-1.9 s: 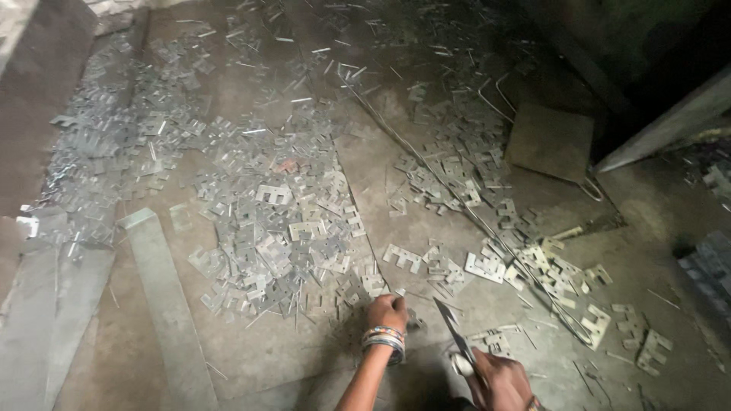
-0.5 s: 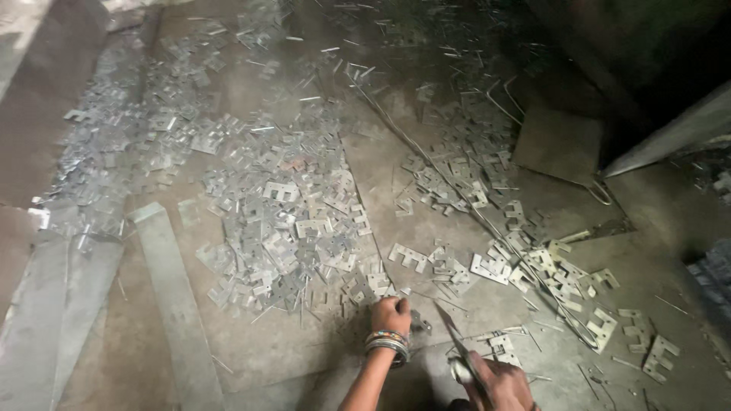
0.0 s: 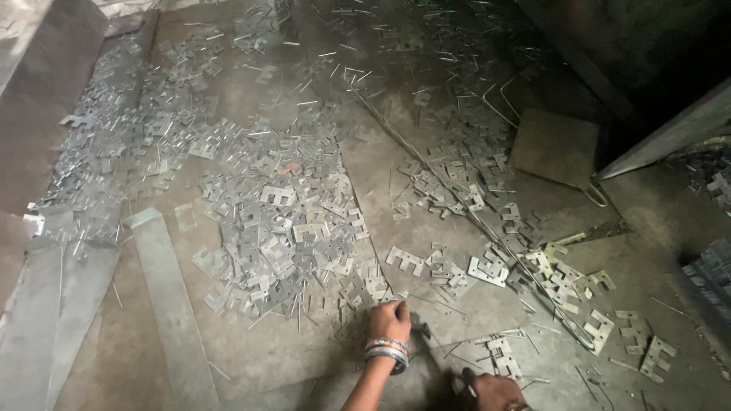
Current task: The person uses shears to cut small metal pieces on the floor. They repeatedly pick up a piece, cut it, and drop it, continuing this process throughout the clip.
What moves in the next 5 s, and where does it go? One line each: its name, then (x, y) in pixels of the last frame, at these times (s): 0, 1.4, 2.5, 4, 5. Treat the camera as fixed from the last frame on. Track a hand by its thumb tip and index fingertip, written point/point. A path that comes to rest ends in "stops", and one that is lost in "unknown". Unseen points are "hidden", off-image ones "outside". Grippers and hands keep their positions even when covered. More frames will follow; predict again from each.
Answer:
metal shears: (448, 368) (451, 343) (458, 334) (458, 340) (471, 312)
E-shaped metal plate stack: (413, 322) (409, 317) (410, 318) (405, 322) (380, 304)
left hand: (406, 299)/(402, 309) (405, 315)/(398, 314) (411, 318)/(406, 315) (406, 319)/(402, 324) (365, 300)/(349, 309)
right hand: (475, 389)/(466, 363) (458, 383)/(461, 364) (457, 380)/(462, 360) (459, 376)/(467, 367) (479, 348)/(486, 342)

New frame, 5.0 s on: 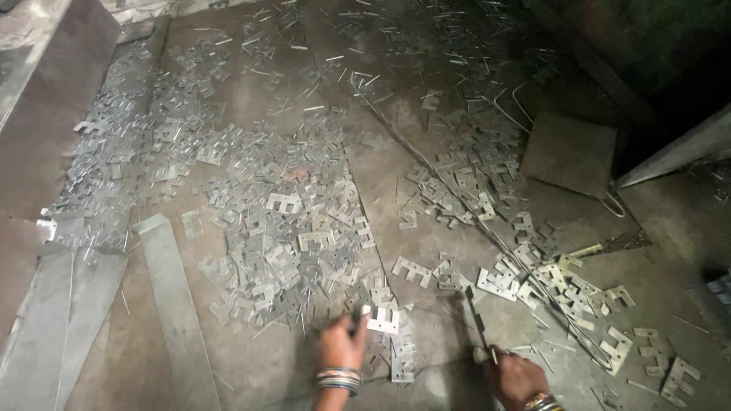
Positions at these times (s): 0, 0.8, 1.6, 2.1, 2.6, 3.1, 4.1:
metal shears: (479, 329) (471, 314) (479, 321) (464, 381) (451, 383) (460, 371) (476, 326)
E-shaped metal plate stack: hidden (418, 186) (407, 336) (409, 342) (411, 337) (413, 335) (394, 319)
left hand: (368, 316)/(352, 324) (415, 203)/(412, 186) (400, 319)/(390, 320) (401, 320)/(396, 324) (404, 313)/(398, 312) (402, 314)/(397, 314) (386, 274)/(368, 272)
right hand: (486, 368)/(494, 361) (494, 333)/(498, 320) (492, 359)/(492, 344) (470, 409)/(465, 384) outside/(470, 385) (463, 407)/(461, 385) (490, 354)/(493, 343)

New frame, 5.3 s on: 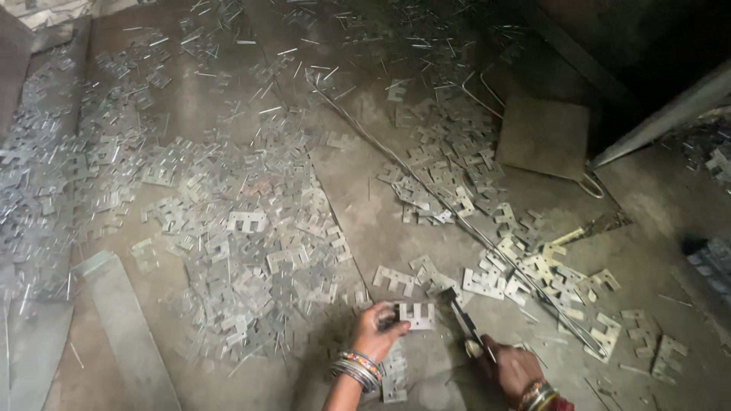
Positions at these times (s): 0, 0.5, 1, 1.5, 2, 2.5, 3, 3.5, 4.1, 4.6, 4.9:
metal shears: (468, 325) (474, 340) (478, 395) (457, 387) (464, 392) (460, 371) (455, 391) (472, 361) (492, 348) stops
E-shaped metal plate stack: (416, 315) (412, 346) (414, 339) (416, 338) (416, 336) (414, 335) (413, 342) (414, 339) hidden hidden hidden
E-shaped metal plate: (394, 280) (394, 280) (394, 280) (394, 280) (394, 280) (394, 280) (394, 280) (394, 280) (400, 277) (373, 299) (362, 304)
left hand: (406, 322)/(400, 307) (411, 330)/(401, 331) (411, 315)/(403, 318) (410, 315)/(403, 317) (410, 317)/(403, 320) (411, 318)/(404, 321) (411, 320)/(405, 321) (408, 323)/(401, 325) (412, 279)/(412, 274) (374, 298)/(369, 266) (438, 304)/(440, 277)
right hand: (484, 355)/(484, 336) (486, 370)/(487, 357) outside/(476, 402) outside/(472, 400) outside/(473, 398) outside/(471, 398) outside/(473, 402) (488, 406)/(487, 398) (497, 379)/(500, 369) stops

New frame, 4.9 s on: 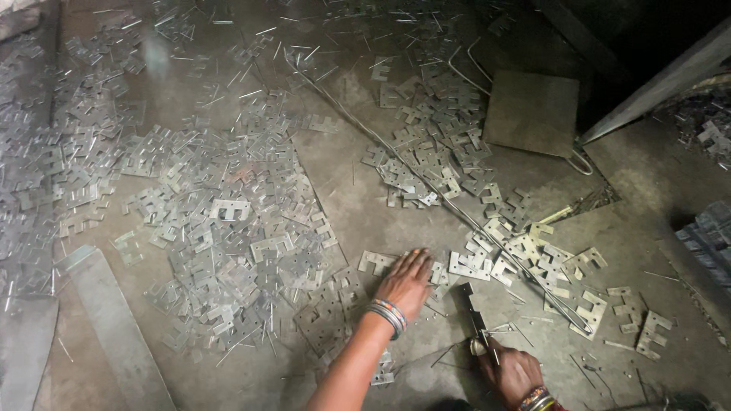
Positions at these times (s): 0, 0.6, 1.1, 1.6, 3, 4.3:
metal shears: (477, 325) (478, 321) (478, 322) (477, 321) (443, 369) (429, 353)
E-shaped metal plate stack: (418, 269) (425, 294) (421, 304) (424, 299) (405, 326) (392, 331)
left hand: (422, 283)/(424, 256) (461, 334)/(441, 283) (422, 318)/(412, 295) (424, 319)/(407, 286) (394, 321)/(388, 322) (400, 337)/(394, 335)
right hand: (482, 356)/(484, 339) (484, 354)/(485, 338) (482, 351)/(485, 334) (481, 352)/(484, 337) (462, 392)/(458, 372) (458, 386)/(460, 374)

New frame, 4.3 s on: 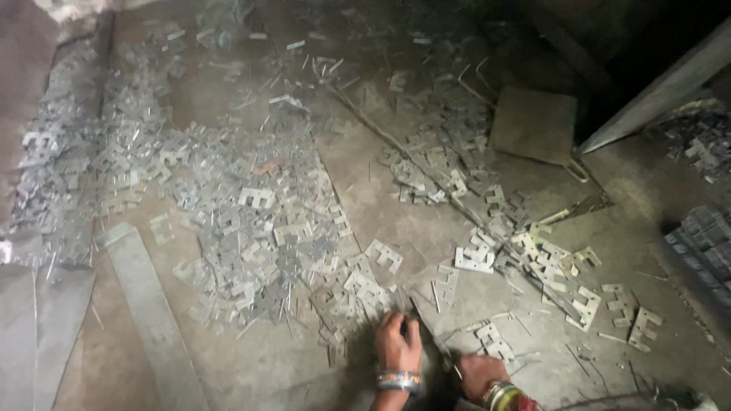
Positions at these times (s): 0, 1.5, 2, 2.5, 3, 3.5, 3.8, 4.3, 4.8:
metal shears: (436, 342) (455, 334) (459, 341) (447, 349) (473, 352) (445, 349) (452, 359) (449, 347) (445, 343)
left hand: (411, 316)/(406, 316) (400, 296)/(397, 305) (400, 290)/(396, 291) (399, 289)/(394, 292) (400, 290)/(396, 293) (401, 290)/(395, 296) (399, 290)/(395, 296) stops
right hand: (463, 373)/(465, 363) (472, 366)/(468, 348) (476, 370)/(468, 350) (462, 372)/(456, 346) (462, 370)/(457, 346) (470, 378)/(463, 356) (472, 374)/(459, 352) (464, 373)/(461, 357) (466, 371)/(467, 363)

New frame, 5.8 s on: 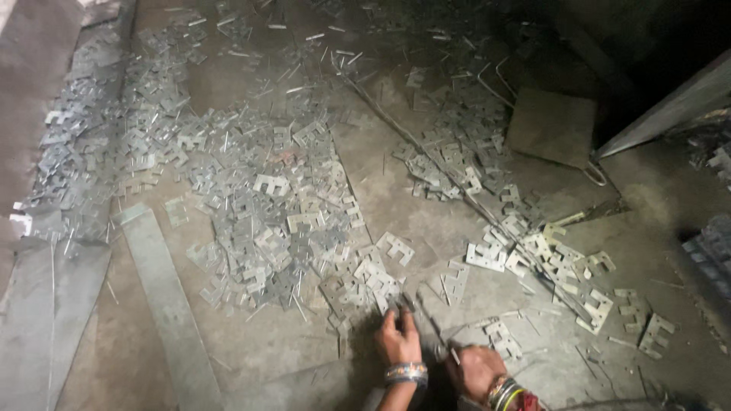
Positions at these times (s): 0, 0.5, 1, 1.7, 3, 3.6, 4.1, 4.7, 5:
metal shears: (436, 333) (450, 323) (435, 338) (435, 340) (512, 301) (513, 297) (512, 300) (518, 299) (492, 327)
E-shaped metal plate stack: (455, 282) (455, 282) (455, 282) (455, 282) (455, 282) (455, 282) (451, 295) (435, 304) (432, 295)
left hand: (405, 306)/(395, 307) (407, 306)/(401, 309) (405, 307)/(399, 311) (404, 303)/(390, 303) (453, 290)/(435, 269) (458, 293)/(445, 269) (448, 297)/(441, 273) (424, 293)/(414, 300) (422, 279)/(418, 286)
right hand: (446, 359)/(451, 351) (449, 359)/(451, 343) (448, 362)/(449, 338) (455, 360)/(449, 338) (511, 337)/(518, 320) (510, 329)/(517, 320) (511, 331)/(518, 317) (515, 329)/(521, 312) (503, 354)/(495, 335)

